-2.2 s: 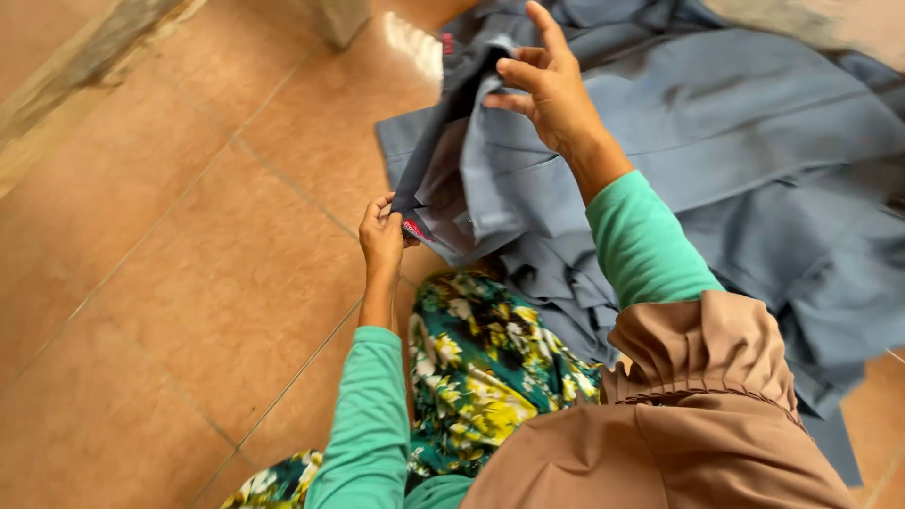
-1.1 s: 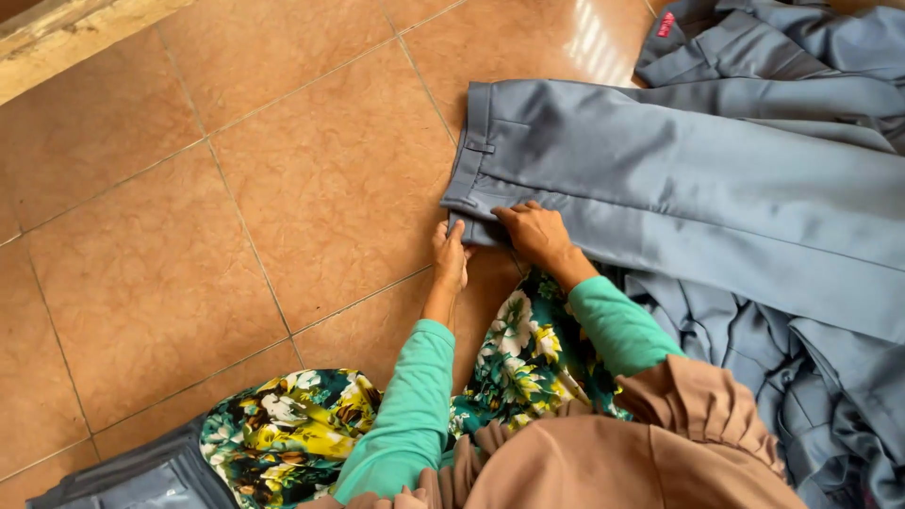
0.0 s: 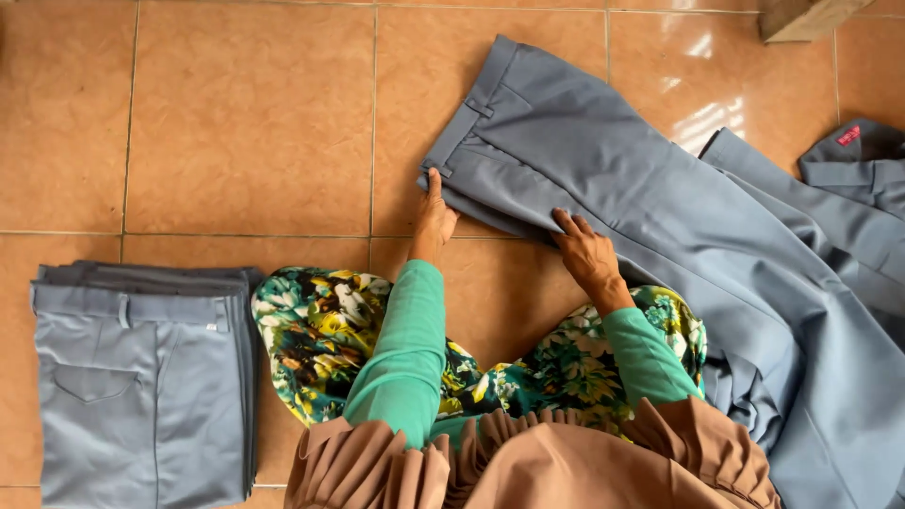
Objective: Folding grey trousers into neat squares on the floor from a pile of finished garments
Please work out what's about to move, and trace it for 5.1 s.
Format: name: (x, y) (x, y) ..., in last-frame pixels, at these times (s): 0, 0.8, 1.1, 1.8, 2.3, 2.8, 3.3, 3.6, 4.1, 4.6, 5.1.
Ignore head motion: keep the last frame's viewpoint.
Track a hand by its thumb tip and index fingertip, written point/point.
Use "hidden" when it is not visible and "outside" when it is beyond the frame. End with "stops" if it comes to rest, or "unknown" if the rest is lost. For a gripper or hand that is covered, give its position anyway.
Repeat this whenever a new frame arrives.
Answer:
grey trousers: (679, 233) (646, 219) (562, 204) (517, 197) (448, 200) (446, 195) (447, 193) (441, 197) (428, 195) (394, 195) (389, 199)
left hand: (432, 162)/(433, 172) (394, 179)/(384, 192) (301, 209)/(290, 230) (368, 215)/(371, 235) (342, 237)/(354, 252) (382, 240)/(385, 252) (369, 230)/(382, 224) (329, 266)/(369, 263) (407, 210)/(426, 212) (385, 242)/(386, 260) (447, 203)/(455, 198)
right hand: (568, 238)/(552, 234) (514, 257)/(520, 247) (470, 257)/(478, 256) (521, 259)/(523, 261) (510, 271)/(513, 272) (534, 207)/(525, 202) (530, 244)/(535, 254) (515, 261)/(524, 272) (529, 248)/(537, 266) (508, 274)/(515, 281) (606, 221)/(589, 207)

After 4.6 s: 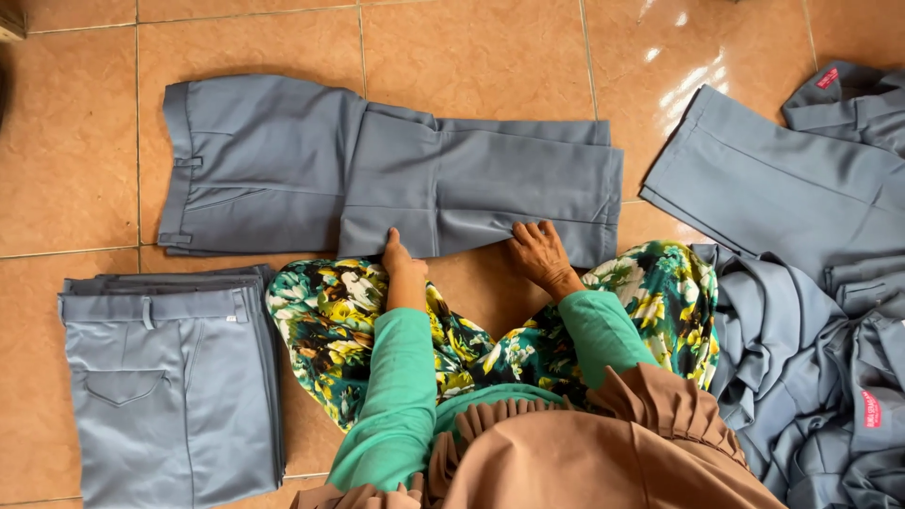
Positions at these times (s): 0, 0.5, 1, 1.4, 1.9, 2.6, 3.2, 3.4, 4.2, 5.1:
grey trousers: (396, 177) (392, 178) (389, 181) (388, 175) (391, 173) (391, 166) (383, 170) (382, 171) (375, 175) (468, 161)
left hand: (390, 225)/(392, 246) (447, 176)/(454, 172) (415, 135)/(406, 134) (403, 115)/(390, 118) (400, 115)/(388, 119) (413, 108)/(397, 86) (432, 142)/(418, 118) (506, 169)/(498, 142) (454, 179)/(439, 158) (597, 163)/(595, 157)
right hand: (510, 240)/(517, 247) (599, 185)/(582, 173) (601, 173)/(609, 162) (596, 155)/(612, 130) (602, 152)/(619, 126) (596, 134)/(610, 103) (568, 144)/(584, 121) (510, 160)/(518, 132) (580, 185)/(605, 181) (631, 88)/(653, 53)

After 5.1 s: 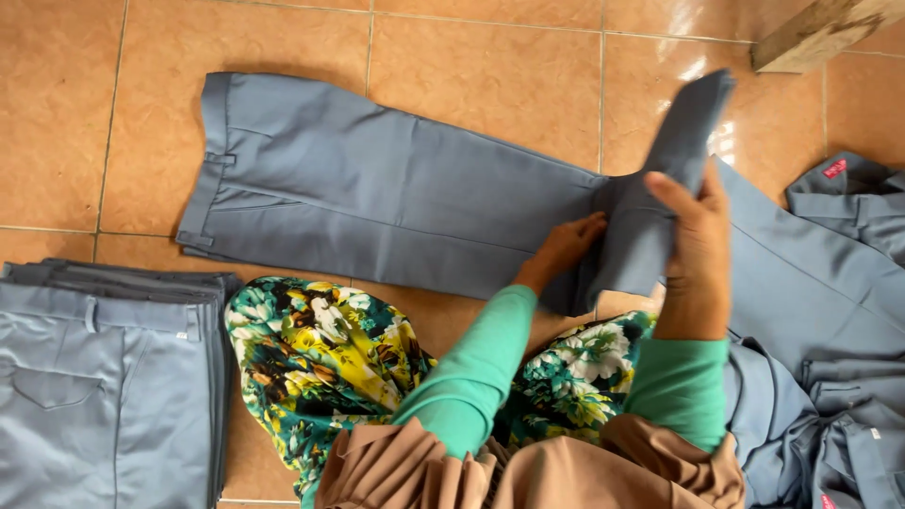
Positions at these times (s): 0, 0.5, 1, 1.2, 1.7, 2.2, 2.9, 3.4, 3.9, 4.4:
grey trousers: (474, 205) (392, 199) (401, 189) (399, 189) (403, 193) (416, 188) (408, 194) (496, 221) (453, 218) (508, 217)
left hand: (604, 225)/(602, 216) (422, 226)/(412, 217) (488, 238)/(496, 205) (471, 209)/(472, 183) (502, 180)/(508, 152) (488, 215)/(482, 185) (432, 252)/(426, 222) (495, 279)/(507, 262) (461, 315)/(481, 311) (458, 267)/(459, 255)
right hand: (656, 180)/(684, 147) (495, 218)/(508, 200) (499, 211)/(504, 189) (536, 216)/(554, 193) (528, 183)/(544, 156) (530, 219)/(548, 191) (594, 251)/(592, 252) (648, 202)/(655, 186) (455, 235)/(471, 201) (547, 273)/(544, 241)

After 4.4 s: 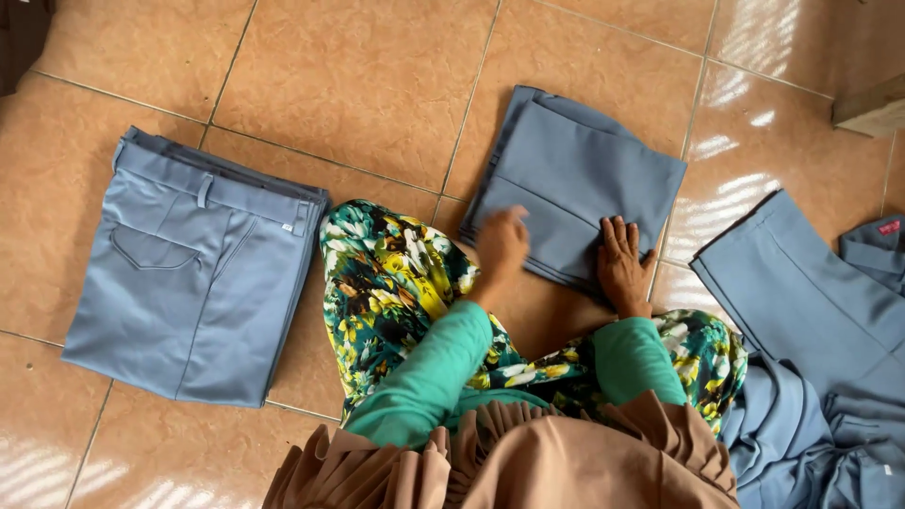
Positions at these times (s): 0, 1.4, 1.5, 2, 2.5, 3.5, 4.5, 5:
grey trousers: (575, 191) (579, 192) (579, 192) (579, 192) (579, 192) (579, 192) (517, 218) (543, 195)
left hand: (521, 225)/(524, 214) (533, 198)/(531, 169) (531, 196)/(529, 168) (531, 197)/(532, 168) (528, 198)/(530, 168) (516, 195)/(518, 166) (503, 267)/(471, 246) (517, 200)/(493, 179)
right hand: (602, 251)/(606, 220) (554, 184)/(574, 156) (549, 174)/(564, 147) (621, 136)/(628, 128) (670, 119)/(688, 167) (625, 231)/(651, 217) (554, 300)/(595, 257) (582, 285)/(608, 264)

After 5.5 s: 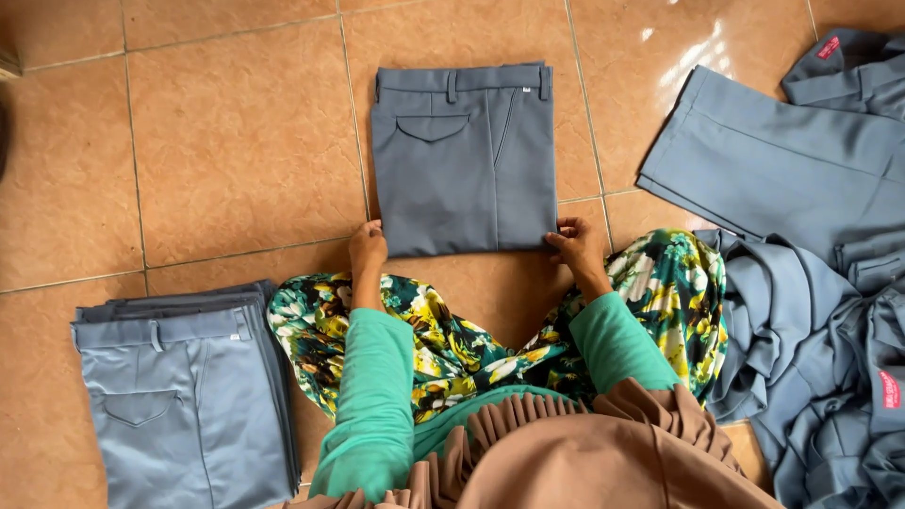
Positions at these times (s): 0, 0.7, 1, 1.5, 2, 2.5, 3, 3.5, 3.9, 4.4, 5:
grey trousers: (464, 161) (469, 162) (468, 161) (467, 159) (468, 160) (464, 165) (459, 173) (447, 180) (446, 216) (412, 193) (125, 424)
left hand: (375, 231)/(381, 226) (393, 248)/(385, 240) (392, 246)/(391, 243) (382, 245)/(387, 245) (483, 254)/(482, 257) (478, 208)/(470, 181) (419, 212)/(402, 198) (482, 247)/(472, 264) (483, 286)/(470, 298) (365, 273)/(366, 259) outside/(168, 505)
right hand: (549, 234)/(560, 221) (564, 242)/(566, 242) (563, 240)/(566, 240) (566, 239)/(568, 241) (558, 228)/(572, 226) (508, 201)/(526, 170) (526, 207)/(548, 172) (496, 243)/(512, 235) (516, 165)/(537, 168) (491, 99)/(494, 104) (199, 309)/(223, 285)

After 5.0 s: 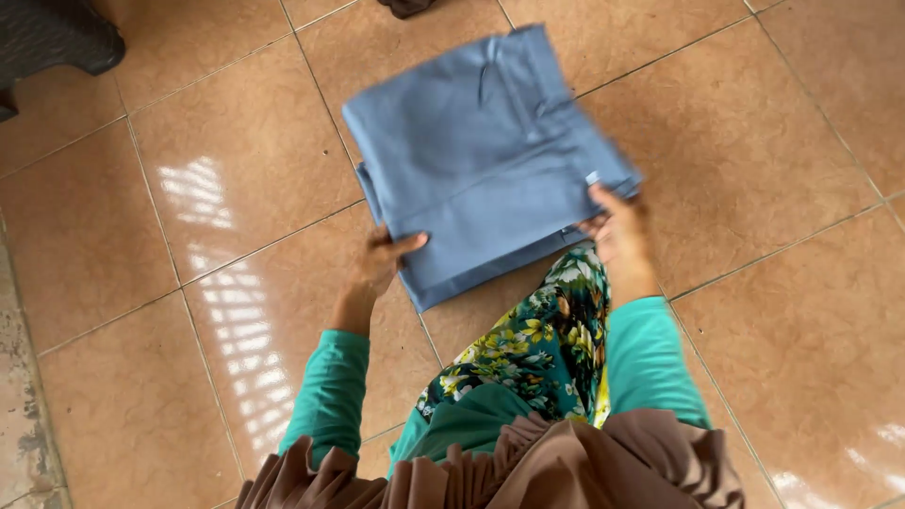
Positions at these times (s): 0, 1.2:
grey trousers: (481, 156) (463, 197)
left hand: (431, 239)/(419, 213) (532, 219)/(532, 188)
right hand: (595, 177)/(608, 181) (552, 218)/(563, 191)

